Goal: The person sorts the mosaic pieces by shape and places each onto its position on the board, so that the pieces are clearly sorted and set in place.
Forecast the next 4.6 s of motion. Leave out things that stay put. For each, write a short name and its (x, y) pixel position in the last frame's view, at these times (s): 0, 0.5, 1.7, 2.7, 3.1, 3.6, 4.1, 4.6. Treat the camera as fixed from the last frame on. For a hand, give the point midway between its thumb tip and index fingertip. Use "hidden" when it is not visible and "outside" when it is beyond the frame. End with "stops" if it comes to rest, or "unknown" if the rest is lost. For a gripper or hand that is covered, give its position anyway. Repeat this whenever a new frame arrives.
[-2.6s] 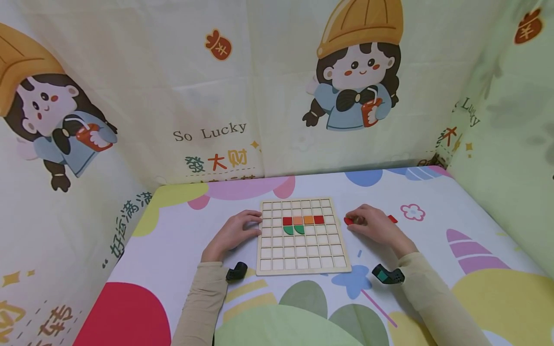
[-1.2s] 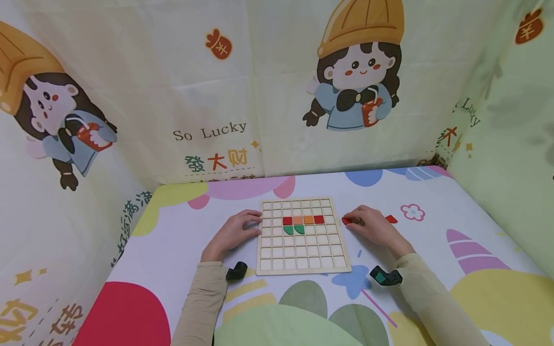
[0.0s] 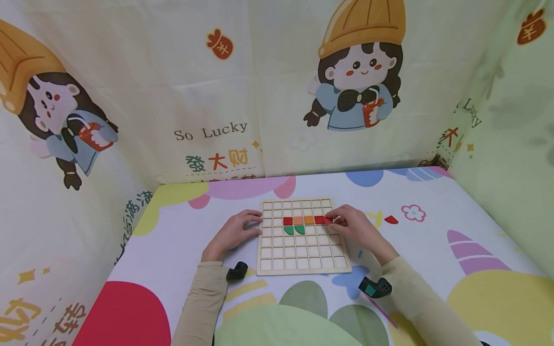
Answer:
red quarter-circle mosaic piece: (328, 221) (318, 219) (310, 227) stops
right hand: (328, 224) (318, 221) (310, 231) (310, 231) unknown

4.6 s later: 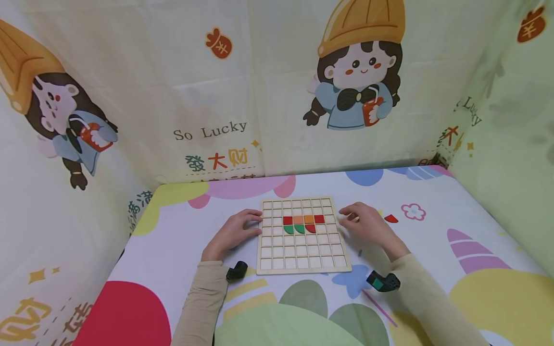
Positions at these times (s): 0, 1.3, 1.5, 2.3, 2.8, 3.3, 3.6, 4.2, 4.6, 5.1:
red quarter-circle mosaic piece: (391, 218) (380, 218) (379, 219) (364, 221) (363, 222) (361, 220) (359, 214) (346, 217) (334, 223) (329, 225)
right hand: (341, 219) (384, 220) (382, 220) (366, 224) (365, 225) (364, 221) (361, 217) (347, 220) (335, 226) (328, 229)

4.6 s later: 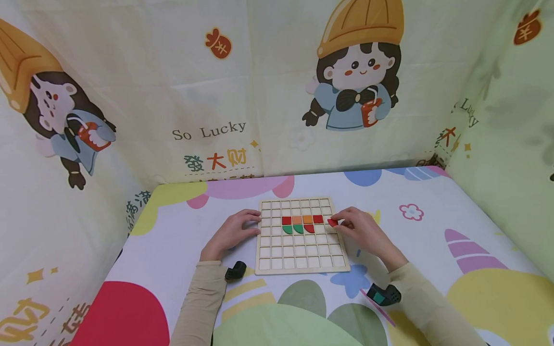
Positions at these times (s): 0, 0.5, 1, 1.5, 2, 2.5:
red quarter-circle mosaic piece: (332, 223) (327, 225) (323, 225) stops
right hand: (334, 226) (326, 229) (323, 228) stops

